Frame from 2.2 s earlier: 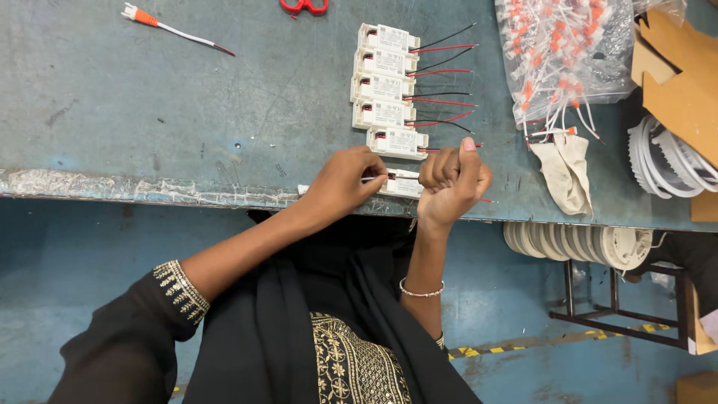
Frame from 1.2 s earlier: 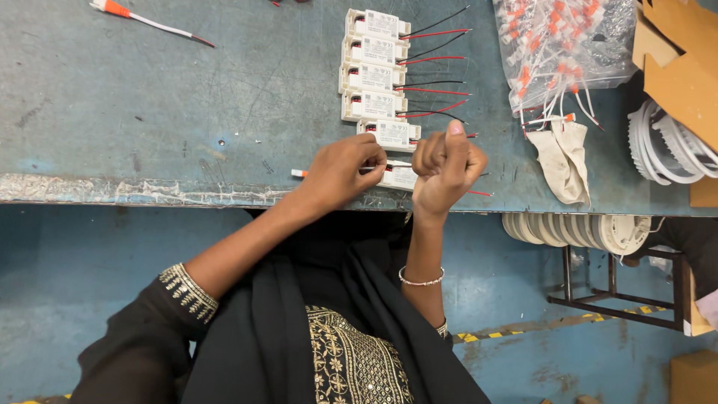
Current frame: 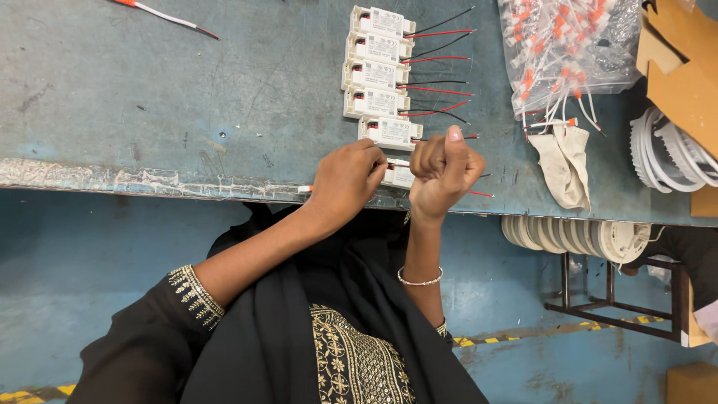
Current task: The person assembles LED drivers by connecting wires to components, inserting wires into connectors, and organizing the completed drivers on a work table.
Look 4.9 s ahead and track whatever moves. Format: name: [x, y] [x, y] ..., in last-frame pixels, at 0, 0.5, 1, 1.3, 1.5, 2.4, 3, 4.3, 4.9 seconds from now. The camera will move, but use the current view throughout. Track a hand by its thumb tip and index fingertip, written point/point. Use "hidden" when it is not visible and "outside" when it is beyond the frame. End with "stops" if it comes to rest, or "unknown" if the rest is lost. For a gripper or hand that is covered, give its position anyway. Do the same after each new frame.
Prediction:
white cable with orange connector: [307, 189] [307, 186] [308, 186] [308, 186] [309, 187] [313, 184] [323, 177] [315, 162] [374, 165]
green-handled screwdriver: [405, 166] [405, 164] [406, 165] [406, 165] [408, 166] [409, 167] [414, 167] [421, 196] [470, 193]
left hand: [384, 168]/[380, 167] [385, 166]/[379, 166] [387, 166]/[380, 165] [387, 166]/[381, 166] [387, 167]/[381, 165] [387, 166]/[380, 166] [393, 166]/[387, 167] [382, 162]/[386, 161] [369, 170]/[373, 160]
right hand: [461, 132]/[445, 175] [463, 132]/[448, 174] [466, 132]/[451, 174] [466, 132]/[452, 176] [467, 133]/[453, 177] [467, 135]/[452, 177] [472, 133]/[455, 175] [395, 190]/[414, 162] [400, 195]/[421, 168]

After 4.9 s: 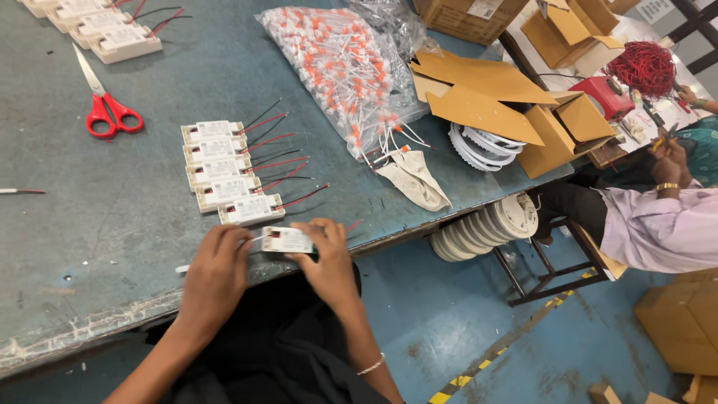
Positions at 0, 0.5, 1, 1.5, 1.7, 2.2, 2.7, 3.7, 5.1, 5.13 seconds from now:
white LED driver with red and black wires: [287, 240] [357, 203] [287, 74] [250, 37] [250, 37] [250, 37] [250, 37] hidden hidden hidden
white cable with orange connector: [249, 241] [318, 152] [270, 72] outside outside outside outside hidden hidden hidden
green-handled screwdriver: [349, 231] [381, 215] [304, 113] [298, 100] [388, 107] [397, 137] [400, 149] [338, 293] [323, 281] [320, 280]
white cable with orange connector: hidden hidden hidden hidden hidden hidden [380, 140] [300, 286] [281, 272] [279, 271]
left hand: [245, 247]/[244, 237] [131, 266]/[127, 261] [145, 261]/[143, 256] [135, 268]/[135, 263] [139, 265]/[137, 261] [140, 266]/[138, 262] [132, 264]/[131, 258] [295, 302]/[303, 259] [273, 279]/[277, 278] [273, 278]/[278, 276]
right hand: [290, 258]/[297, 227] [352, 209]/[355, 199] [278, 60]/[288, 74] [274, 86]/[268, 90] [370, 112]/[374, 118] [380, 134]/[388, 136] [391, 117]/[389, 119] [313, 287]/[312, 287] [294, 271]/[292, 272] [293, 269]/[291, 271]

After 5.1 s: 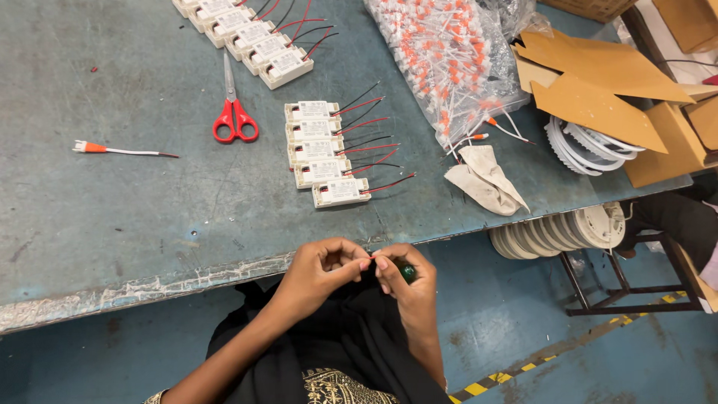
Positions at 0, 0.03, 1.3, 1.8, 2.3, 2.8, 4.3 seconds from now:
green-handled screwdriver: [407, 273] [405, 271] [388, 261] [393, 272] [377, 268] [386, 266] [373, 192]
white cable with orange connector: [369, 258] [368, 256] [368, 243] [361, 269] [353, 256] [356, 257] [312, 205]
left hand: [363, 264]/[365, 263] [363, 263]/[365, 261] [361, 245]/[363, 244] [355, 269]/[353, 280] [344, 256]/[350, 253] [349, 259]/[352, 262] [313, 202]/[314, 203]
right hand: [381, 259]/[378, 259] [381, 258]/[378, 258] [378, 243]/[377, 243] [369, 269]/[370, 268] [361, 258]/[364, 260] [363, 256]/[363, 257] [350, 185]/[357, 176]

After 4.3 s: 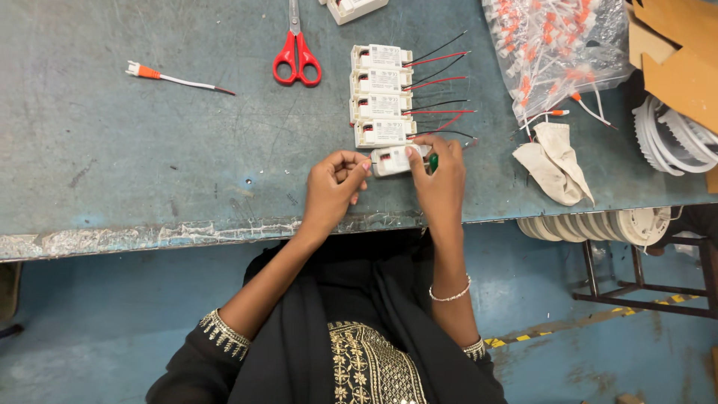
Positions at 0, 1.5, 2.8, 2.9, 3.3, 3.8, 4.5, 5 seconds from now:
green-handled screwdriver: [432, 163] [430, 220] [394, 249] [402, 244] [411, 222] [426, 197] [395, 228] [394, 228]
white LED driver with red and black wires: [397, 159] [400, 189] [400, 189] [400, 189] [400, 189] [390, 197] [395, 194] [395, 194]
white cable with orange connector: [366, 167] [375, 210] [377, 210] [378, 208] [367, 199] [339, 193] [343, 215] [353, 208]
left hand: [367, 164]/[368, 164] [391, 215]/[382, 211] [382, 215]/[384, 209] [380, 212]/[381, 206] [369, 202]/[369, 199] [354, 193]/[352, 191] [360, 214]/[358, 207] [358, 208]/[358, 205]
right hand: [409, 151]/[418, 142] [402, 209]/[398, 204] [403, 215]/[397, 218] [403, 217]/[398, 214] [390, 206]/[393, 207] [413, 183]/[420, 186] [371, 217]/[375, 202] [373, 209]/[378, 209]

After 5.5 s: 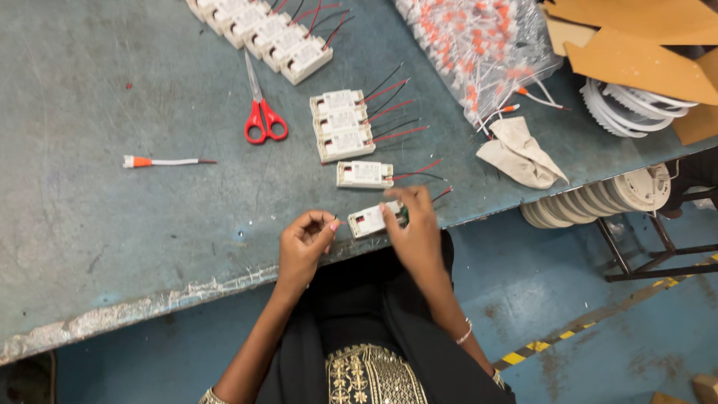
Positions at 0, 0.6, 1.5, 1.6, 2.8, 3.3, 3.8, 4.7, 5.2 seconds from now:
green-handled screwdriver: [403, 214] [415, 227] [368, 220] [365, 220] [375, 219] [373, 219] stops
white cable with orange connector: [326, 226] [343, 226] [343, 234] [343, 235] [343, 228] [344, 229] [344, 226] [351, 225] [309, 261]
left hand: [334, 224]/[335, 221] [352, 224]/[349, 222] [355, 227]/[350, 224] [355, 227]/[351, 224] [359, 224]/[353, 219] stops
right hand: [382, 209]/[388, 197] [445, 192]/[439, 230] [406, 190]/[406, 227] [398, 192]/[401, 228] [418, 182]/[415, 219] [410, 179]/[411, 218] [399, 174]/[403, 211] [408, 169]/[411, 208] [406, 164]/[411, 203]

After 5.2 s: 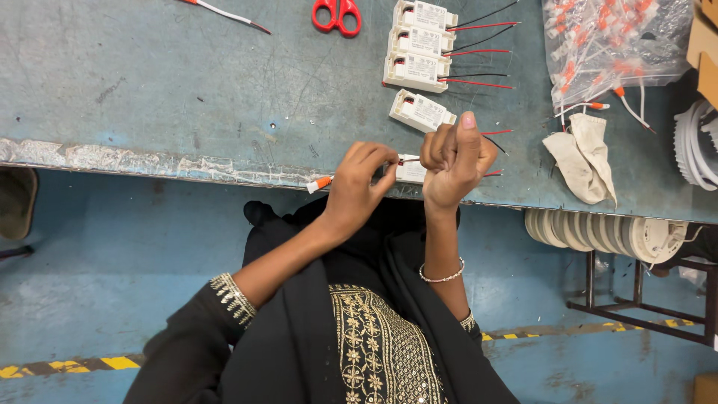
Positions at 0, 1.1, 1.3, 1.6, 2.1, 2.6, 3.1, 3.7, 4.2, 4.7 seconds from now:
white cable with orange connector: [326, 182] [326, 194] [324, 195] [373, 170] [376, 169] [377, 170] [374, 173] [387, 171] [387, 172] hidden

